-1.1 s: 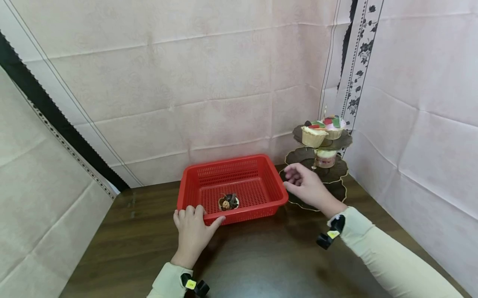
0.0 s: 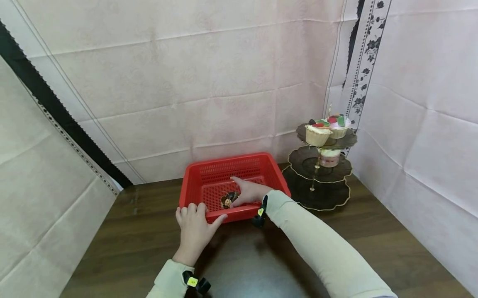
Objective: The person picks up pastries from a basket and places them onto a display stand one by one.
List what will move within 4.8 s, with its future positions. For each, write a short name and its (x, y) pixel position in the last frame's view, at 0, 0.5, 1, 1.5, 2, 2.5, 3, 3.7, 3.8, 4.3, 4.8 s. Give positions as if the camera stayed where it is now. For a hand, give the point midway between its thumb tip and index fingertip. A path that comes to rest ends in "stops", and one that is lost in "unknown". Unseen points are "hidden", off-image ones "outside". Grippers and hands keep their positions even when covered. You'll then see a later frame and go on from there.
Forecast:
chocolate-topped cake in pink cup: (229, 200) (228, 201) (227, 200) (227, 200) (227, 199) (234, 187) (251, 171) (281, 159) (284, 159) (298, 159) (306, 159)
right hand: (227, 191) (223, 201) (224, 203) (223, 202) (225, 200) (231, 186) (248, 169) (277, 156) (280, 156) (295, 155) (306, 154)

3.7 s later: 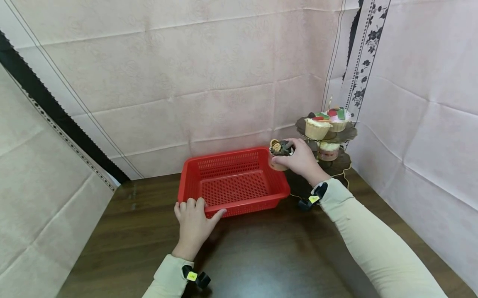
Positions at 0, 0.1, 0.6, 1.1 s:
chocolate-topped cake in pink cup: (280, 154) (283, 154) (298, 153) (305, 154)
right hand: (276, 151) (279, 151) (294, 150) (305, 149)

